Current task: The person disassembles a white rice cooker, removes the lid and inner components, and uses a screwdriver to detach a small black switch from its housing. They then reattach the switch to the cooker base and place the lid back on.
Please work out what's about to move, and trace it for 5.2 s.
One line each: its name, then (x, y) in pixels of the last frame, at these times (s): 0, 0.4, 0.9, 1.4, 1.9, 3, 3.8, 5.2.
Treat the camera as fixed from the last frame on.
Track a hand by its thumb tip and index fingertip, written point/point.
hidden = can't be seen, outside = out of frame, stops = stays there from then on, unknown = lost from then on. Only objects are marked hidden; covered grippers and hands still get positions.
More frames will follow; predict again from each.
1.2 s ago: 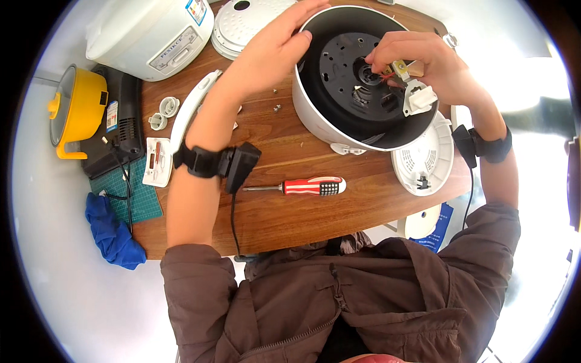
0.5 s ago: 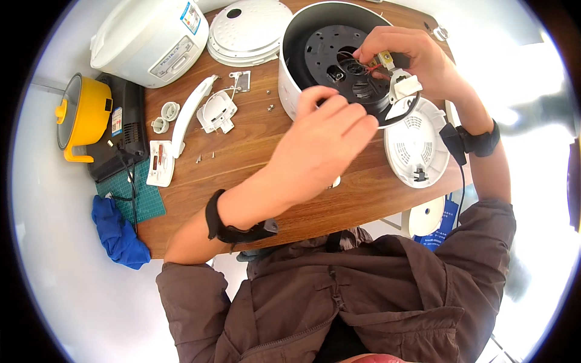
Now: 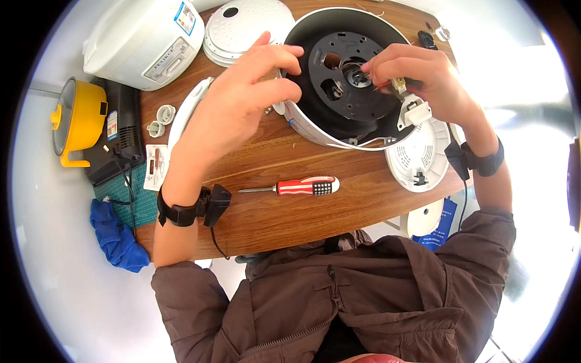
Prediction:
switch lever assembly with white plastic end and wires: (407, 98) (403, 97) (403, 94) (402, 100) (398, 102) (397, 95) (385, 124) (360, 116)
left hand: (269, 91)/(289, 95) (261, 82)/(281, 84) (310, 90)/(321, 74) (323, 83)/(324, 77) (325, 93)/(332, 82) stops
right hand: (393, 86)/(380, 79) (389, 95)/(380, 89) (384, 94)/(385, 86) (383, 99)/(384, 90) (385, 102)/(384, 93) (376, 88)/(354, 49) (372, 106)/(355, 92) (409, 50)/(409, 39)

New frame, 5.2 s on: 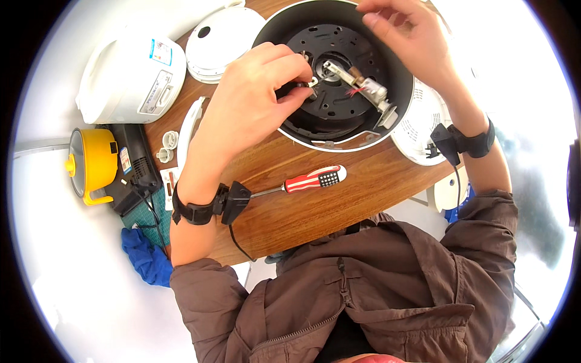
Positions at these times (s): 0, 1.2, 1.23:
white rice cooker housing with black interior: (331, 75) (319, 80) (318, 81)
left hand: (301, 89)/(303, 77) (272, 96)/(269, 88) (271, 97)/(268, 89)
right hand: (375, 18)/(371, 7) (370, 38)/(350, 45) (368, 39)/(347, 45)

